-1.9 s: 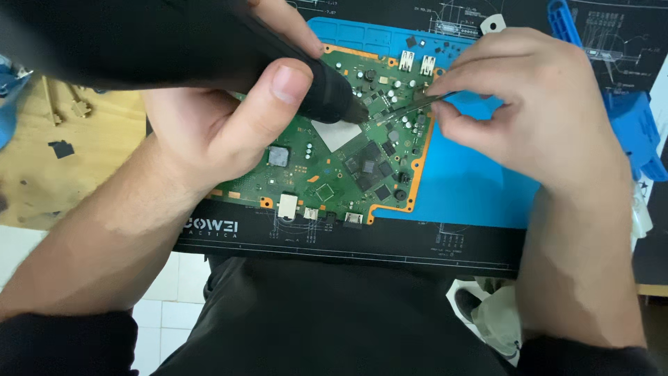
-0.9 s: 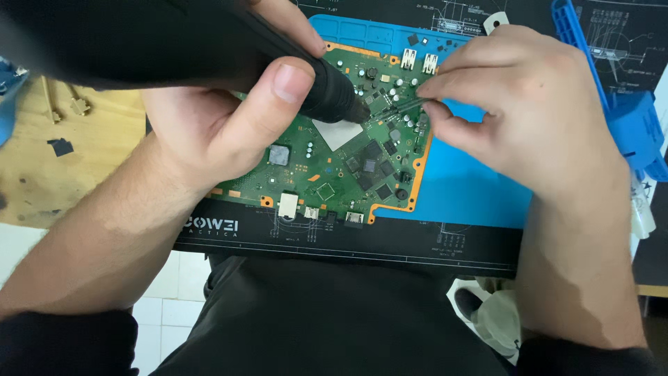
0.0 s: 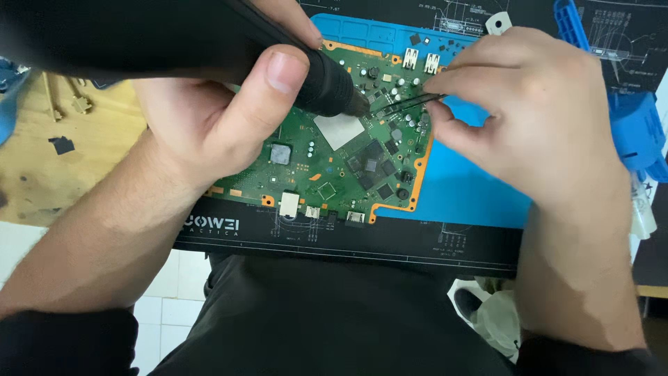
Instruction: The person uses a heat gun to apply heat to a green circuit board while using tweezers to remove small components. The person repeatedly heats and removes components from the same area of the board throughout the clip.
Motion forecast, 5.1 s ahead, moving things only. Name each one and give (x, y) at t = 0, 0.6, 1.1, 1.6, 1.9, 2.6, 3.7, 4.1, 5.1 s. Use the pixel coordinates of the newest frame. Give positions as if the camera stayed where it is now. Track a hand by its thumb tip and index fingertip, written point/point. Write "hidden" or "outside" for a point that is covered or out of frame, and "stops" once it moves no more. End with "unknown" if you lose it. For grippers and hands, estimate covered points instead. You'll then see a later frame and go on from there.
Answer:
black tweezers: (413, 101) (413, 104) (411, 107) (414, 126) (410, 129) (401, 127) (478, 61) (455, 58) (421, 126)
small black chip: hidden hidden hidden hidden hidden (370, 116) (423, 40) (401, 37) (396, 40)
right hand: (436, 97)/(431, 96) (434, 95)/(432, 97) (440, 92)/(432, 107) (426, 135)/(437, 140) (427, 133)/(432, 150) (423, 137)/(437, 162) (477, 64)/(488, 60) (457, 59)/(464, 57) (426, 124)/(425, 136)

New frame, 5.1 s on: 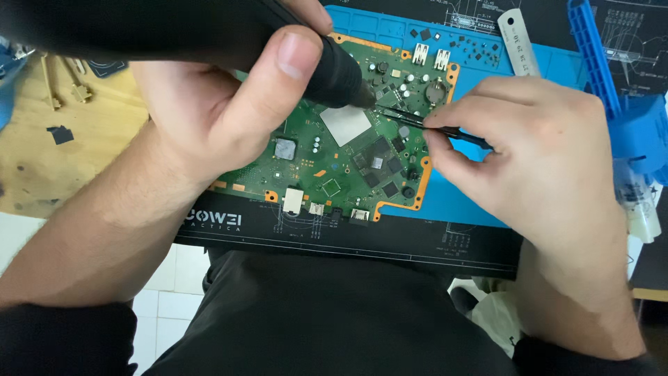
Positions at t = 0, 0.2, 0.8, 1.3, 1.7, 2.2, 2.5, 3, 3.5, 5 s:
black tweezers: (430, 124) (427, 124) (409, 126) (397, 124) (397, 124) (397, 123) (405, 130) stops
left hand: (305, 38)/(322, 39) (302, 34)/(320, 33) (309, 35)/(322, 37) (317, 39)/(328, 48) stops
right hand: (436, 123)/(434, 135) (436, 122)/(433, 136) (424, 130)/(427, 147) (422, 138)/(422, 155) (427, 135)/(430, 165) (423, 137)/(430, 165) (427, 139)/(433, 150) (431, 139)/(438, 157) stops

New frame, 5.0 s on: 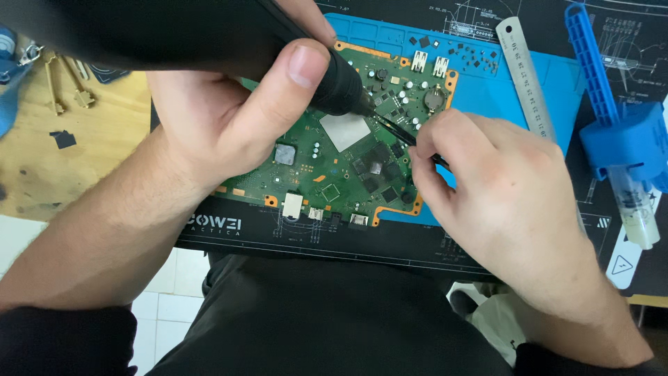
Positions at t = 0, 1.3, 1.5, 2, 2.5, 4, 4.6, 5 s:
black heat gun: (190, 35) (169, 7) (169, 7) (163, 4) outside outside outside outside
black tweezers: (401, 133) (400, 132) (400, 132) (476, 104) (486, 71) (421, 128) (402, 124) (390, 122)
left hand: (316, 54)/(331, 53) (314, 53)/outside (316, 53)/outside (307, 51)/outside (308, 52)/outside (300, 44)/outside (301, 41)/outside (305, 45)/outside
right hand: (429, 145)/(438, 165) (430, 147)/(438, 163) (429, 147)/(436, 165) (478, 113)/(501, 116) (494, 90)/(520, 82) (421, 136)/(419, 127) (416, 139)/(413, 133) (413, 146)/(404, 137)

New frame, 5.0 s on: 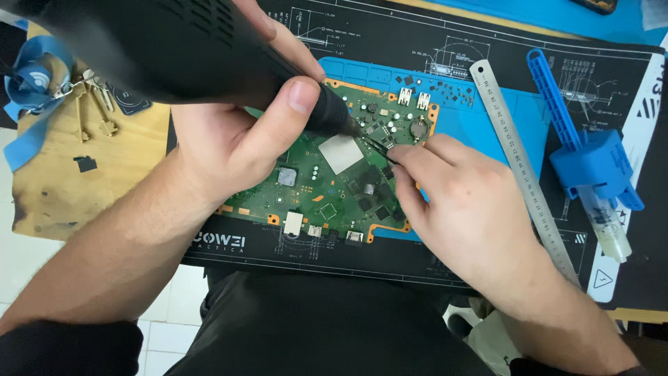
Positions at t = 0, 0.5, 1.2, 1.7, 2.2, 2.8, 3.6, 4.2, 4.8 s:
black heat gun: (194, 54) (192, 52) (195, 52) (197, 54) (196, 54) (187, 50) (186, 53) (185, 56) (180, 54)
black tweezers: (381, 149) (378, 148) (381, 149) (381, 150) (383, 151) (414, 149) (465, 108) (469, 107) (435, 154)
left hand: (309, 90)/(283, 35) (311, 90)/(277, 39) (311, 88)/(280, 39) (312, 92)/(282, 40) (312, 92)/(283, 42) (303, 85)/(275, 34) (307, 89)/(273, 36) (304, 88)/(277, 33) (298, 90)/(266, 37)
right hand: (401, 169)/(393, 162) (399, 170)/(392, 164) (406, 169)/(403, 176) (406, 170)/(404, 177) (405, 171)/(404, 180) (427, 158)/(425, 171) (469, 119)/(478, 109) (469, 119)/(483, 103) (431, 167)/(430, 156)

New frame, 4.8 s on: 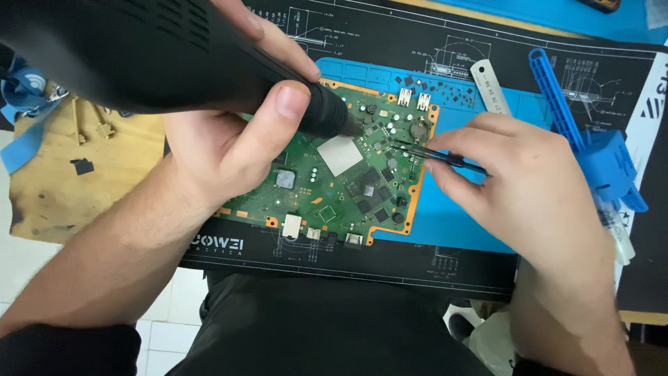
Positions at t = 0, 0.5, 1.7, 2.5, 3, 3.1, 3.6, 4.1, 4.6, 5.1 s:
black heat gun: (175, 57) (182, 57) (184, 67) (194, 72) (201, 75) (201, 75) (195, 75) (184, 69) (178, 66) (215, 76)
black tweezers: (436, 156) (419, 155) (405, 142) (396, 139) (396, 138) (396, 138) (410, 135) (559, 77) (485, 114) (426, 146)
left hand: (297, 92)/(263, 38) (301, 95)/(274, 30) (303, 102)/(283, 41) (314, 108)/(287, 50) (322, 112)/(306, 53) (321, 111)/(302, 59) (318, 108)/(314, 69) (311, 106)/(280, 41) (312, 118)/(278, 56) (317, 124)/(293, 77)
right hand: (433, 169)/(432, 158) (419, 164)/(419, 155) (424, 144)/(420, 138) (415, 135)/(411, 137) (415, 135)/(411, 134) (415, 135)/(413, 134) (420, 141)/(421, 131) (586, 86)/(548, 98) (493, 127)/(479, 117) (428, 167)/(433, 150)

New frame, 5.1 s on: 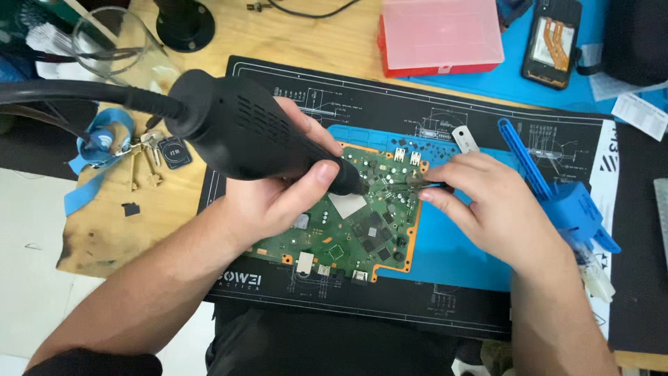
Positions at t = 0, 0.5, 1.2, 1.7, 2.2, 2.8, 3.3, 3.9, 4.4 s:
black heat gun: (256, 134) (261, 130) (240, 113) (248, 118) stops
black tweezers: (420, 185) (432, 181) (451, 161) (425, 172) (420, 174) (412, 178) (404, 180) (399, 178) (397, 179)
left hand: (332, 169)/(314, 134) (333, 168)/(318, 133) (327, 154)/(304, 116) (335, 159)/(318, 122) (338, 159)/(318, 120) stops
right hand: (422, 203)/(425, 189) (429, 204)/(427, 179) (445, 182)/(452, 161) (434, 189)/(436, 171) (433, 185)/(433, 171) (426, 189)/(420, 174) (413, 189)/(419, 183) (409, 184)/(416, 181) (408, 180)/(416, 179)

